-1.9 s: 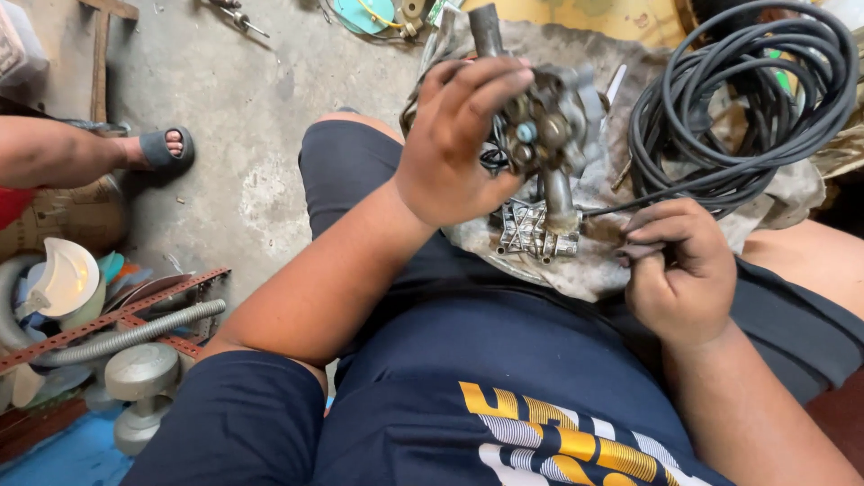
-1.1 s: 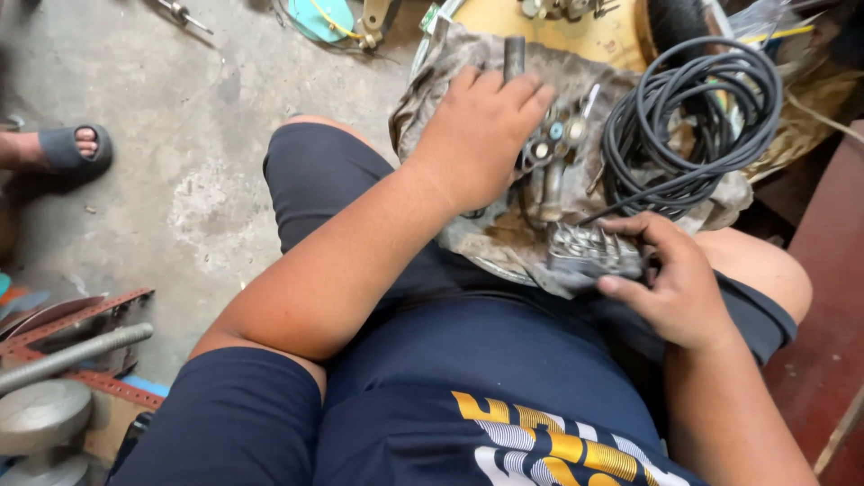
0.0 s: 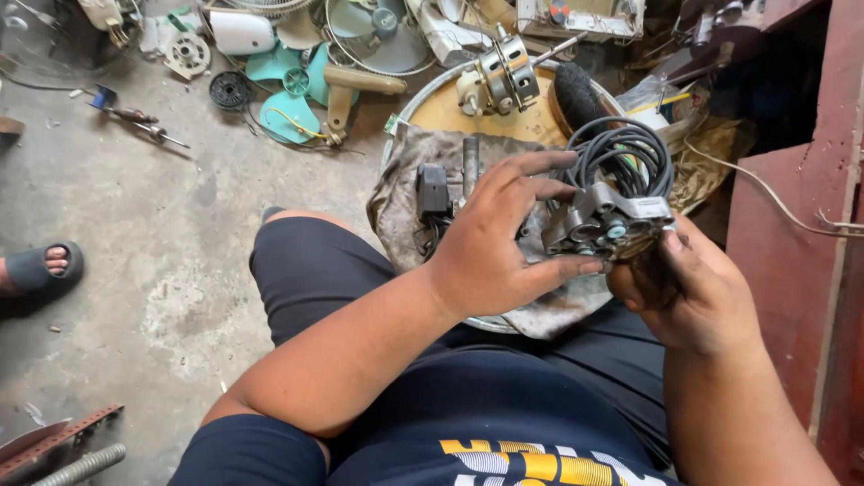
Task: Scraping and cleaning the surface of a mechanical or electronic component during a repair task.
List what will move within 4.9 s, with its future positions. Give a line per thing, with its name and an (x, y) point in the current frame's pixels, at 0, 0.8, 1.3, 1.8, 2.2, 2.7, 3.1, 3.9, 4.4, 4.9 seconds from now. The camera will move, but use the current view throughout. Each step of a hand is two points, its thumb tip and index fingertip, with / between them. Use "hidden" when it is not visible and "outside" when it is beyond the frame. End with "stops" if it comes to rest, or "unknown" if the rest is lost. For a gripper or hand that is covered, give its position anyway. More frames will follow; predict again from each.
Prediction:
metal valve block with blue caps: (607, 225) (600, 246) (602, 236) (600, 239) (617, 235) (620, 240) (585, 263) stops
left hand: (594, 269)/(576, 189) (576, 303)/(605, 275) (600, 295)/(554, 275) (576, 252)/(599, 215) (576, 265)/(586, 233) (601, 286)/(606, 239) (589, 305)/(595, 236) (563, 272)/(574, 210) (571, 277)/(580, 228) (549, 250)/(581, 226)
right hand: (672, 237)/(625, 228) (633, 244)/(580, 241) (642, 233)/(601, 217) (628, 252)/(613, 231) (661, 245)/(641, 216) (649, 261)/(645, 216) (617, 294)/(623, 246) (585, 318)/(633, 244) (573, 314)/(603, 291) (589, 300)/(620, 268)

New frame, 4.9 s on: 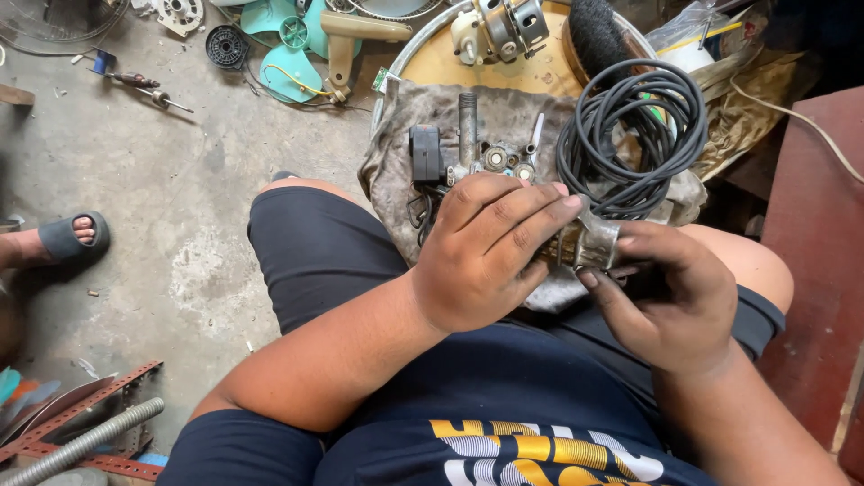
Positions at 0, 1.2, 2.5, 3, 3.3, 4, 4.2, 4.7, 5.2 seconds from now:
metal pump head with pipe and black switch box: (490, 162) (490, 162) (498, 167) (492, 165) (491, 181) (521, 199) (493, 165) (498, 181) (516, 196)
metal valve block with blue caps: (578, 243) (563, 218) (558, 58) stops
left hand: (541, 228)/(575, 203) (527, 170)/(543, 219) (522, 185)/(482, 124) (520, 186)/(480, 146) (519, 203)/(481, 155) (513, 206)/(492, 159) (467, 159)/(475, 141) (489, 198)/(467, 146) (495, 224)/(473, 164)
right hand: (590, 279)/(626, 245) (573, 232)/(582, 189) (566, 68)/(576, 24) (563, 69)/(587, 13) (601, 115)/(610, 88) (577, 284)/(559, 182) (615, 246)/(557, 173) (533, 270)/(545, 214) (551, 232)/(567, 212)

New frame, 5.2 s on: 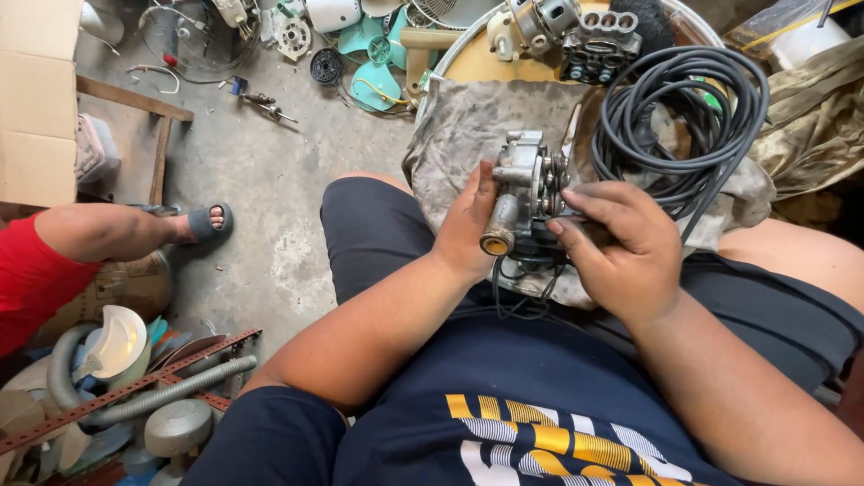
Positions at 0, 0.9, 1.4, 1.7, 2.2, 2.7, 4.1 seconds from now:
metal pump head with pipe and black switch box: (524, 182) (527, 194) (533, 192) (530, 185) (517, 189) (519, 191) (528, 224)
left hand: (515, 212)/(489, 153) (502, 176)/(522, 177) (504, 176)/(534, 176) (488, 209)/(521, 155) (490, 259)/(499, 159) (502, 271)/(502, 161) (516, 324)/(509, 189)
right hand: (556, 217)/(568, 196) (551, 225)/(564, 201) (564, 207)/(565, 224) (555, 213)/(567, 213) (541, 221)/(551, 198) (540, 223)/(554, 197) (552, 237)/(568, 210)

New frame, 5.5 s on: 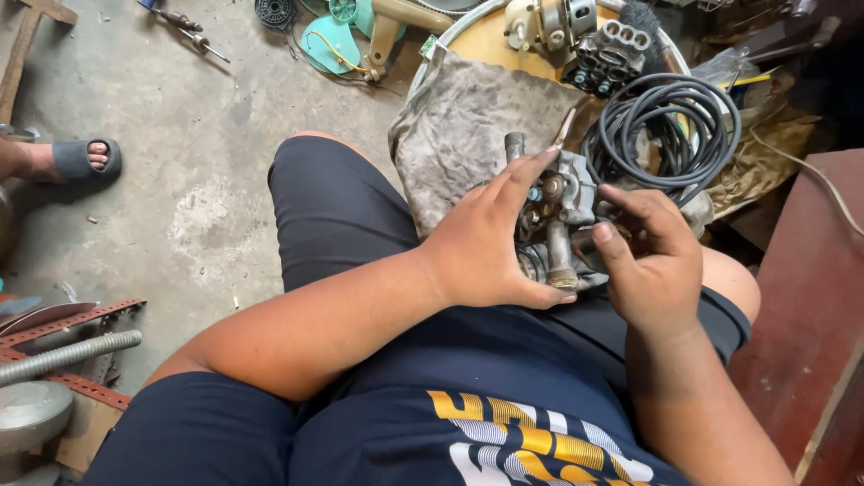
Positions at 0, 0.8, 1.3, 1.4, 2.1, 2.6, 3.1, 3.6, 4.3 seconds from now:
metal pump head with pipe and black switch box: (556, 200) (563, 199) (548, 208) (547, 205) (537, 221) (540, 213) (530, 211) (546, 206) (521, 210)
folded piece of sandpaper: hidden hidden (731, 460) (723, 461) (624, 215) (592, 215) (573, 203) (595, 209) (559, 222)
left hand: (569, 302)/(554, 149) (548, 254)/(547, 164) (536, 259)/(534, 170) (533, 257)/(532, 169) (507, 257)/(545, 187) (502, 230)/(561, 177) (489, 212)/(507, 190) (536, 243)/(525, 179) (480, 238)/(519, 187)
right hand: (598, 224)/(607, 189) (592, 229)/(617, 182) (712, 443)/(705, 415) (741, 461)/(733, 426) (635, 227)/(675, 180) (581, 212)/(603, 178) (566, 197)/(580, 179) (610, 189)/(609, 190) (580, 211)/(574, 205)

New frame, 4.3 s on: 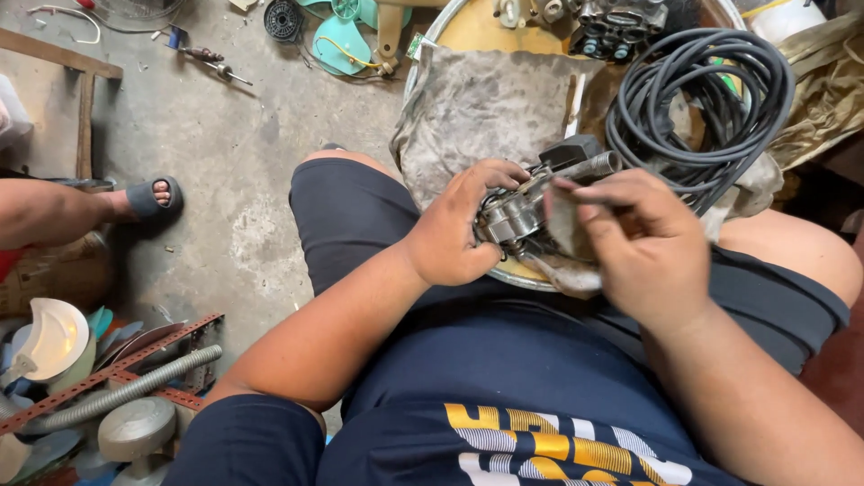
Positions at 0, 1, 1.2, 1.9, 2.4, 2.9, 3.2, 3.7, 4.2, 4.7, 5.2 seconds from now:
metal pump head with pipe and black switch box: (524, 209) (539, 209) (538, 211) (539, 209) (537, 204) (538, 209) (540, 216) (537, 209) (550, 204) (537, 207) (539, 211)
folded piece of sandpaper: (567, 219) (558, 212) (548, 199) (551, 210) (553, 185) (548, 218) (556, 212) (550, 208) (606, 225) (541, 217) (553, 216)
left hand: (485, 244)/(518, 185) (519, 243)/(547, 174) (522, 241)/(542, 170) (519, 246)/(546, 176) (520, 240)/(539, 174) (522, 247)/(545, 184) (522, 247)/(546, 178) (526, 248)/(550, 178) (525, 246)/(551, 175) (525, 242)/(540, 171) (527, 244)/(546, 177)
right hand: (590, 202)/(581, 197) (554, 206)/(565, 194) (549, 197)/(560, 191) (549, 208)/(558, 220) (555, 194)/(563, 197) (548, 215)/(560, 213) (548, 212)/(556, 213) (559, 200)/(567, 205) (617, 191)/(614, 207) (547, 204)/(546, 197) (552, 208)/(555, 207)

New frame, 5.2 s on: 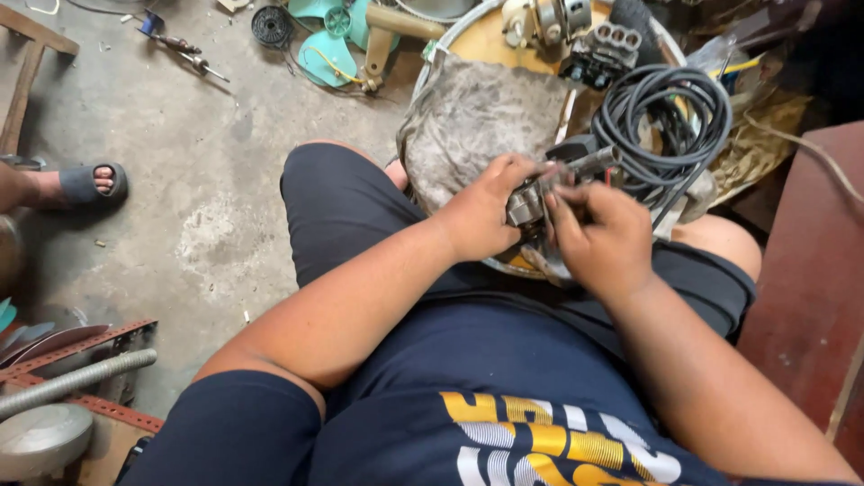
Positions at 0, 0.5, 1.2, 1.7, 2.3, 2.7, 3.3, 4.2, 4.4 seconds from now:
folded piece of sandpaper: (553, 196) (590, 220) (534, 209) (537, 201) (538, 205) (525, 197) (562, 206) (542, 202) (541, 207)
right hand: (553, 189)/(556, 188) (605, 204)/(603, 199) (536, 194)/(542, 193) (540, 182)/(538, 187) (542, 183)/(546, 194) (531, 172)/(546, 193) (568, 176)/(563, 179) (545, 218)/(540, 193) (542, 225)/(536, 197)

